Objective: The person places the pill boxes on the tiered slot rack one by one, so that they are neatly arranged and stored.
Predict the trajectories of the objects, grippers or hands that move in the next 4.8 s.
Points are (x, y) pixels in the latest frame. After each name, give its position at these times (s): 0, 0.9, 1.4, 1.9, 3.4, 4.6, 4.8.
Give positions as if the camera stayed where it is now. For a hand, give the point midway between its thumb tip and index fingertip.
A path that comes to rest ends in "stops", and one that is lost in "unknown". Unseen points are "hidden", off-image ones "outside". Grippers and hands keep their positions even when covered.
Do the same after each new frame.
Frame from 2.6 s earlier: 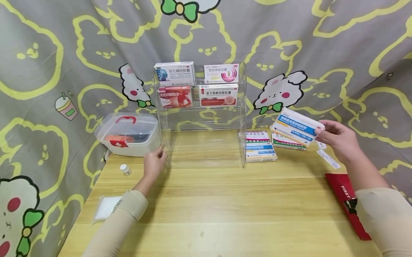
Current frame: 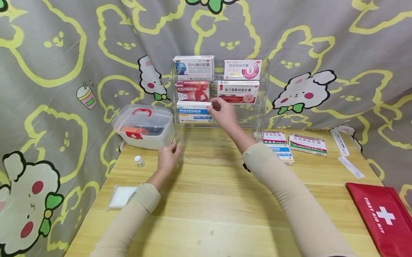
blue and white pill box: (282, 153) (282, 153) (282, 153) (282, 153) (279, 157) (296, 105) (295, 97)
right hand: (208, 104) (232, 81) (275, 98) (286, 138) (289, 150) (313, 97) (312, 87)

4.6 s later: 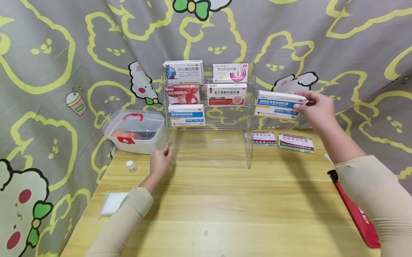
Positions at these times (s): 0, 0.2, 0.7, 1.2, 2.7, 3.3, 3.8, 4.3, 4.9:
blue and white pill box: (280, 105) (278, 98) (272, 83) (230, 99) (227, 114) stops
white, magenta and green pill box: (296, 143) (296, 143) (296, 143) (296, 143) (296, 143) (296, 143) (296, 143) (296, 143) (292, 135)
right hand: (296, 98) (295, 88) (289, 72) (246, 92) (242, 106) (245, 103) (292, 94) (305, 130) (301, 141)

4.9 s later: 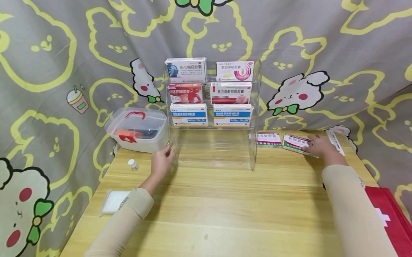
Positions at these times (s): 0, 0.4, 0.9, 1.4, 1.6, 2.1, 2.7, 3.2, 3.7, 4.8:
white, magenta and green pill box: (299, 145) (303, 149) (309, 138) (308, 116) (287, 114) (227, 128) (191, 132) (189, 135) stops
right hand: (308, 143) (315, 151) (326, 138) (335, 108) (313, 107) (248, 118) (208, 126) (205, 129) (206, 132) (269, 89)

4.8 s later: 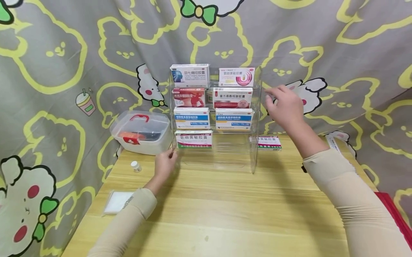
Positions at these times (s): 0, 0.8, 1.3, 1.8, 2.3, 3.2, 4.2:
white, magenta and green pill box: (267, 143) (267, 143) (263, 143) (270, 146) (275, 145) (267, 116) (231, 135)
right hand: (269, 93) (275, 128) (270, 139) (279, 151) (288, 140) (288, 109) (243, 130)

